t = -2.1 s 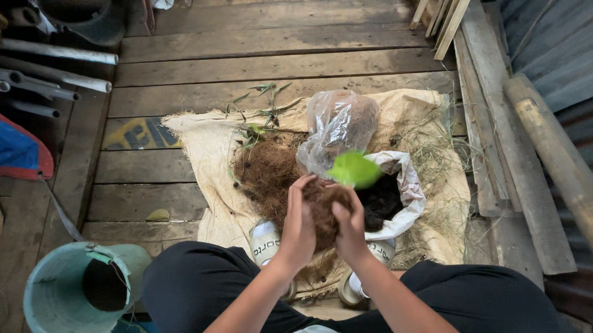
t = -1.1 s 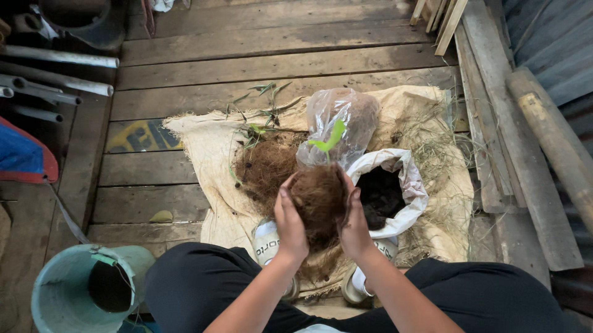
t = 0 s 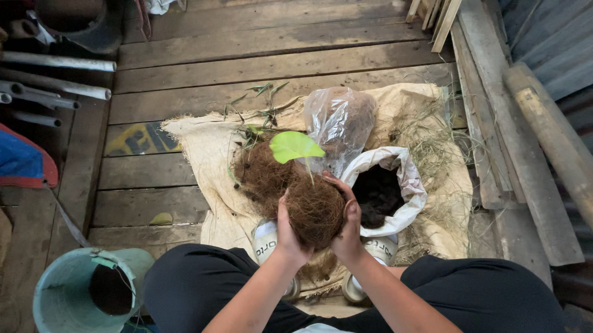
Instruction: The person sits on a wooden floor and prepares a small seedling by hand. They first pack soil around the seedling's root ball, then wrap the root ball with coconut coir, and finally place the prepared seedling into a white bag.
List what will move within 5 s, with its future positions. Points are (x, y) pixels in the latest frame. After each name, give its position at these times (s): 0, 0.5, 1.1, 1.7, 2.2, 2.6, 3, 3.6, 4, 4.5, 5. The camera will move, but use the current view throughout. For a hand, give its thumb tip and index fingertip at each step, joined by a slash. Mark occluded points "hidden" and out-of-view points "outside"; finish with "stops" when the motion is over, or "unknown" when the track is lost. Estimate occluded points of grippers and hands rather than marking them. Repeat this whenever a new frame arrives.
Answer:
seedling with coir-wrapped root ball: (315, 211) (314, 205) (310, 200) (319, 194) (317, 195) (319, 193) (337, 182) (275, 187) (289, 194) (314, 185) (279, 189)
left hand: (284, 196)/(317, 188) (270, 190)/(289, 173) (296, 200)/(300, 177) (313, 224)/(296, 169) (304, 202)/(293, 172) (310, 207)/(291, 167) (315, 210)/(297, 181) (237, 192)/(270, 168) (250, 199)/(283, 179) (255, 199)/(283, 176) (248, 190)/(282, 170)
right hand: (353, 200)/(327, 180) (350, 192)/(329, 181) (341, 215)/(331, 185) (343, 203)/(337, 171) (349, 195)/(340, 167) (354, 189)/(335, 170) (366, 184)/(357, 166) (339, 210)/(330, 188) (305, 229)/(325, 165) (310, 204)/(335, 168) (335, 195)/(321, 173)

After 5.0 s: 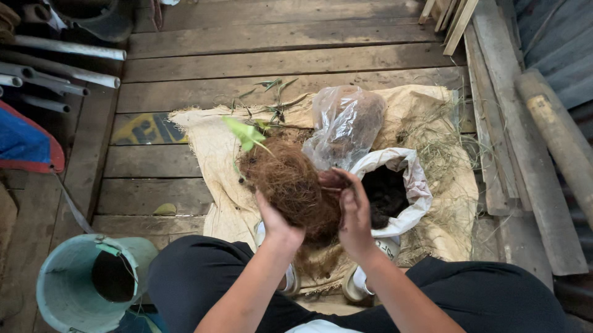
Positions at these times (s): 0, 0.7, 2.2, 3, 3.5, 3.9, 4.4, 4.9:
seedling with coir-wrapped root ball: (288, 185) (303, 184) (323, 200) (324, 203) (333, 215) (321, 205) stops
left hand: (257, 184)/(292, 167) (262, 175)/(305, 165) (322, 205)/(322, 175) (323, 211)/(323, 177) (332, 226)/(340, 187) (323, 204)/(319, 174) (329, 208)/(325, 179) (330, 207)/(323, 178)
right hand: (346, 194)/(332, 171) (334, 192)/(339, 175) (335, 207)/(343, 194) (367, 191)/(360, 170) (361, 207)/(357, 192) (349, 196)/(347, 185) (348, 193)/(354, 171) (349, 198)/(348, 185)

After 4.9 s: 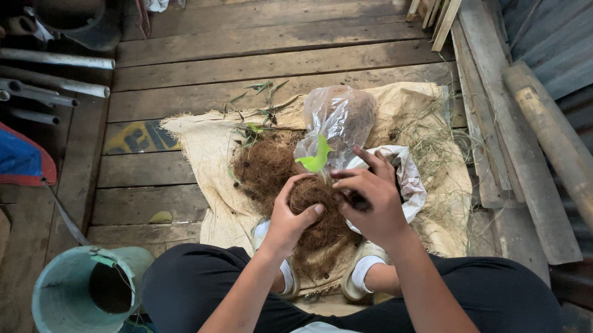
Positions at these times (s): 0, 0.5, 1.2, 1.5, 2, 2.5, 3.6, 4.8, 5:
seedling with coir-wrapped root ball: (313, 203) (317, 205) (308, 196) (323, 191) (324, 188) (303, 194) (303, 196) (310, 197) (311, 199)
left hand: (321, 207)/(314, 179) (325, 211)/(317, 179) (306, 190)/(297, 171) (277, 183)/(292, 166) (292, 194)/(293, 176) (307, 199)/(289, 179) (281, 193)/(285, 178) (296, 192)/(289, 172) (291, 192)/(288, 170)
right hand: (341, 198)/(338, 185) (345, 205)/(335, 183) (309, 208)/(319, 170) (336, 183)/(337, 162) (333, 180)/(338, 162) (327, 203)/(316, 174) (308, 212)/(300, 192) (334, 202)/(330, 169) (331, 208)/(337, 172)

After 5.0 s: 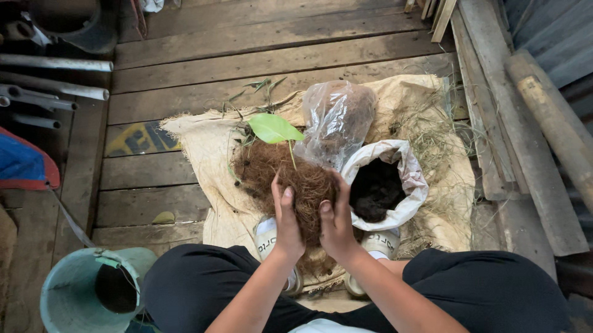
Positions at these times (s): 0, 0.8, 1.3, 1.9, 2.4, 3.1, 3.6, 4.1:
seedling with coir-wrapped root ball: (309, 196) (315, 192) (299, 190) (305, 196) (317, 186) (333, 175) (324, 179) (301, 191)
left hand: (287, 190)/(285, 168) (269, 196)/(293, 176) (273, 193)/(291, 173) (261, 185)/(300, 172) (269, 183)/(307, 164) (311, 178)/(307, 161) (265, 179)/(305, 161) (262, 190)/(294, 169)
right hand: (328, 204)/(334, 168) (318, 198)/(330, 171) (324, 220)/(314, 176) (370, 191)/(351, 171) (368, 190)/(347, 160) (384, 162)/(344, 149) (358, 181)/(344, 158) (340, 196)/(322, 171)

